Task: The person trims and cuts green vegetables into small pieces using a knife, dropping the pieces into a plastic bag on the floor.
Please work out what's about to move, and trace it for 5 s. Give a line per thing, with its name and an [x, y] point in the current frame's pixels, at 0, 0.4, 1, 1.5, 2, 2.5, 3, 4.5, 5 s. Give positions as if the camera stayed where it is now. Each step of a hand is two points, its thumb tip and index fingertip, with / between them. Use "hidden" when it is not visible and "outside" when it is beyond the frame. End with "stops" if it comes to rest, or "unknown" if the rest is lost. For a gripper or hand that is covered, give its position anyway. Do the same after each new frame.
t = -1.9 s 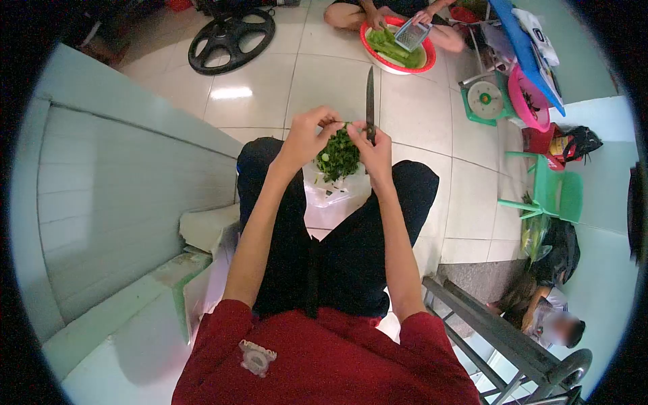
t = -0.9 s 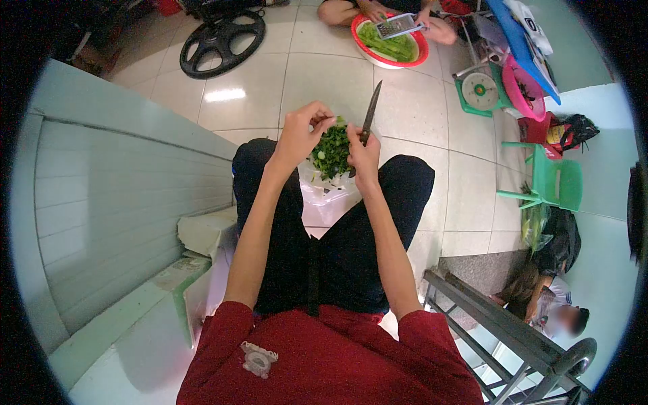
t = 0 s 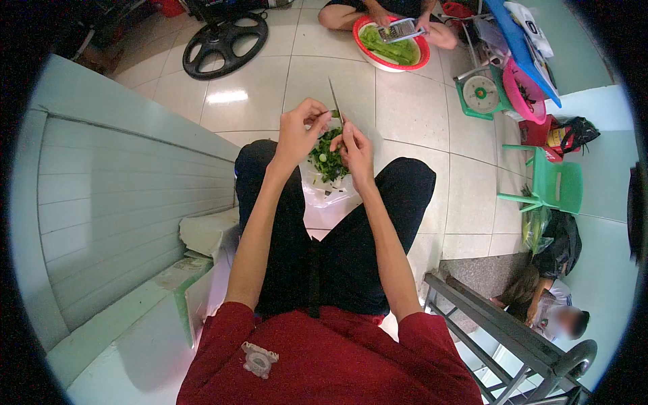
kitchen knife with dark handle: [341, 117] [339, 118] [337, 115] [337, 121] [360, 122] [362, 119] [342, 116] [324, 122] [355, 122]
small green vegetable piece: [332, 113] [331, 113] [332, 120] [333, 122] [333, 122] [335, 122] [330, 115] [320, 122] [320, 122]
left hand: [328, 114]/[325, 113] [329, 116]/[325, 113] [335, 122]/[331, 124] [331, 126]/[328, 123] [336, 127]/[332, 120] [334, 128]/[332, 120] [324, 118]/[324, 110] [313, 126]/[312, 124] [316, 128]/[317, 123]
right hand: [346, 124]/[338, 113] [343, 125]/[337, 112] [342, 126]/[341, 114] [344, 127]/[341, 118] [352, 118]/[342, 128] [347, 123]/[348, 116] [351, 120]/[330, 128] [331, 132]/[327, 119] [348, 123]/[345, 120]

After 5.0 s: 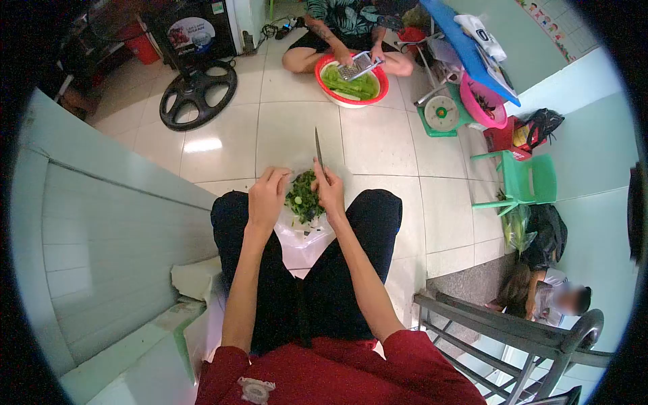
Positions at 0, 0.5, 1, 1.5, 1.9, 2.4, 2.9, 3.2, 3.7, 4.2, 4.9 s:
kitchen knife with dark handle: [321, 164] [332, 163] [302, 169] [293, 171] [291, 172] [291, 170] [303, 166] [314, 170] [319, 167] stops
left hand: [286, 175]/[286, 171] [295, 183]/[296, 178] [288, 173]/[285, 169] [286, 171]/[283, 170] [286, 174]/[283, 174] [284, 177]/[282, 177] [289, 181]/[287, 177] [301, 186]/[299, 180] [293, 187]/[296, 173] [211, 211]/[207, 233] [209, 223]/[212, 246]
right hand: [314, 166]/[312, 164] [315, 168]/[319, 161] [308, 169]/[293, 171] [298, 176]/[290, 166] [297, 182]/[291, 170] [296, 178]/[293, 168] [305, 171]/[303, 165] [311, 171]/[318, 165] [316, 169]/[327, 161] [308, 171]/[328, 160] [311, 172]/[329, 161]

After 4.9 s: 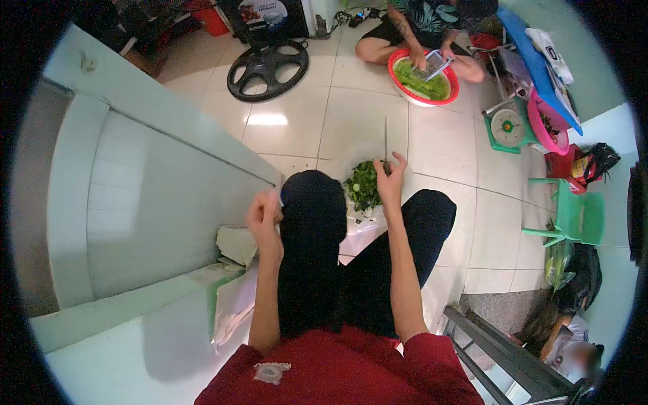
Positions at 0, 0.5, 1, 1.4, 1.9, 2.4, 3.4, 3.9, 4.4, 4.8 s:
kitchen knife with dark handle: [386, 157] [380, 159] [389, 147] [399, 141] [401, 163] [426, 163] [426, 118] [434, 112] [444, 116] [445, 117]
left hand: [268, 191]/[267, 214] [289, 203]/[276, 224] [274, 280]/[289, 281] [288, 290]/[304, 299] [284, 296]/[300, 299] [284, 278]/[269, 272] [377, 196]/[376, 184] [370, 209]/[371, 202] [387, 189]/[384, 177] [388, 188]/[385, 182]
right hand: [376, 161]/[395, 153] [376, 162]/[387, 156] [381, 157]/[381, 162] [393, 154]/[391, 157] [394, 174]/[393, 177] [422, 173]/[414, 166] [420, 120]/[415, 118] [429, 112]/[425, 112] [440, 116]/[438, 117] [441, 117]/[439, 118]

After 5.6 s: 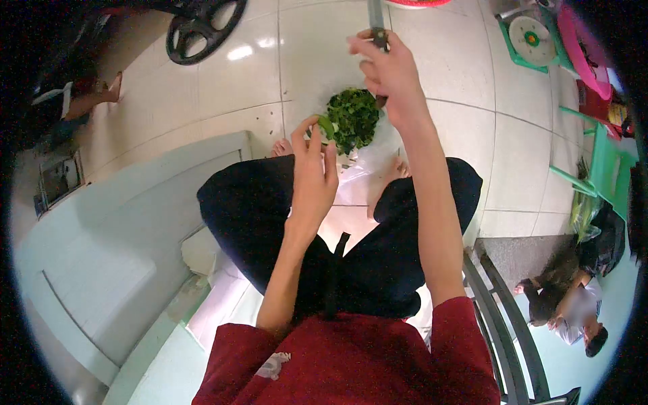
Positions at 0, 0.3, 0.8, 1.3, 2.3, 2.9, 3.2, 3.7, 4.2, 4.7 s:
kitchen knife with dark handle: [379, 36] [319, 52] [306, 66] [317, 74] [334, 88] [414, 263] [415, 267] [417, 259] [433, 245] [396, 247]
thick green vegetable stalk piece: [325, 127] [290, 101] [267, 102] hidden hidden [298, 116] [292, 136] [289, 139] [299, 148] [287, 154]
left hand: [332, 146]/[322, 124] [290, 138]/[290, 93] [267, 115]/[275, 105] [289, 120]/[287, 100] [290, 109]/[289, 84] [300, 123]/[301, 119] [292, 149]/[294, 142] [294, 151]/[297, 149] [301, 152]/[300, 151] [293, 162]/[292, 155]
right hand: [351, 41]/[360, 39] [290, 100]/[297, 72] [276, 128]/[280, 80] [334, 119]/[338, 116] [314, 107]/[314, 88] [412, 261]/[396, 264] [413, 265]/[399, 263] [413, 257]/[402, 253] [427, 246]/[416, 240] [379, 261]/[358, 257]

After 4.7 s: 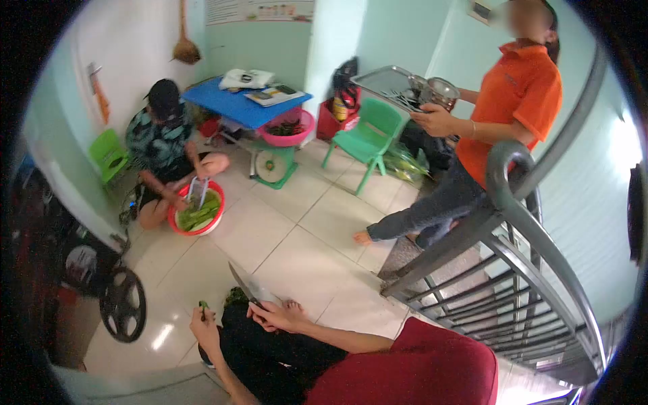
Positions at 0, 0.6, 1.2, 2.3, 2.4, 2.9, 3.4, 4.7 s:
kitchen knife with dark handle: [251, 297] [237, 321] [234, 331] [235, 347] [236, 346] [235, 346] [233, 343] [201, 308]
thick green vegetable stalk piece: [202, 309] [180, 325] [193, 353] [188, 356] [187, 355] [187, 355] [188, 353] [193, 317]
left hand: [206, 309]/[205, 310] [180, 324]/[184, 323] [200, 356]/[203, 353] [191, 358]/[195, 354] [191, 358]/[195, 354] [192, 359]/[195, 355] [191, 356]/[197, 353] [192, 315]/[193, 315]
right hand: [251, 305]/[250, 316] [236, 332]/[244, 336] [237, 343]/[247, 340] [237, 352]/[246, 347] [239, 352]/[248, 347] [239, 352]/[248, 347] [237, 349]/[248, 345] [211, 308]/[202, 308]

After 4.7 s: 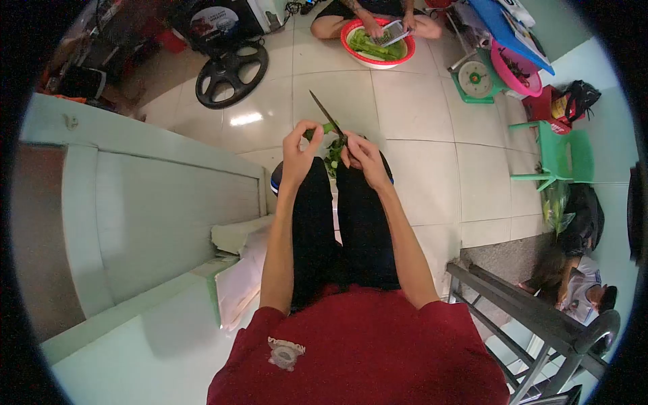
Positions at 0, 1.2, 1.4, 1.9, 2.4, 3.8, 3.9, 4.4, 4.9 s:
kitchen knife with dark handle: [336, 129] [324, 126] [323, 125] [321, 125] [335, 121] [311, 141] [316, 142] [312, 136] [316, 136]
thick green vegetable stalk piece: [319, 131] [313, 136] [314, 137] [312, 135] [306, 127] [274, 135] [290, 136] [308, 142] [304, 142]
left hand: [320, 127]/[320, 129] [320, 130]/[317, 135] [320, 130]/[318, 136] [320, 130]/[315, 134] [313, 128]/[310, 133] [274, 135]/[274, 136] [290, 137]/[291, 137] [311, 143]/[310, 139] [313, 142]/[310, 137]
right hand: [348, 139]/[335, 129] [337, 148]/[332, 141] [336, 144]/[333, 135] [333, 140]/[330, 131] [340, 125]/[339, 116] [322, 155]/[319, 142] [321, 150]/[318, 134] [324, 151]/[319, 133] [327, 151]/[321, 132]

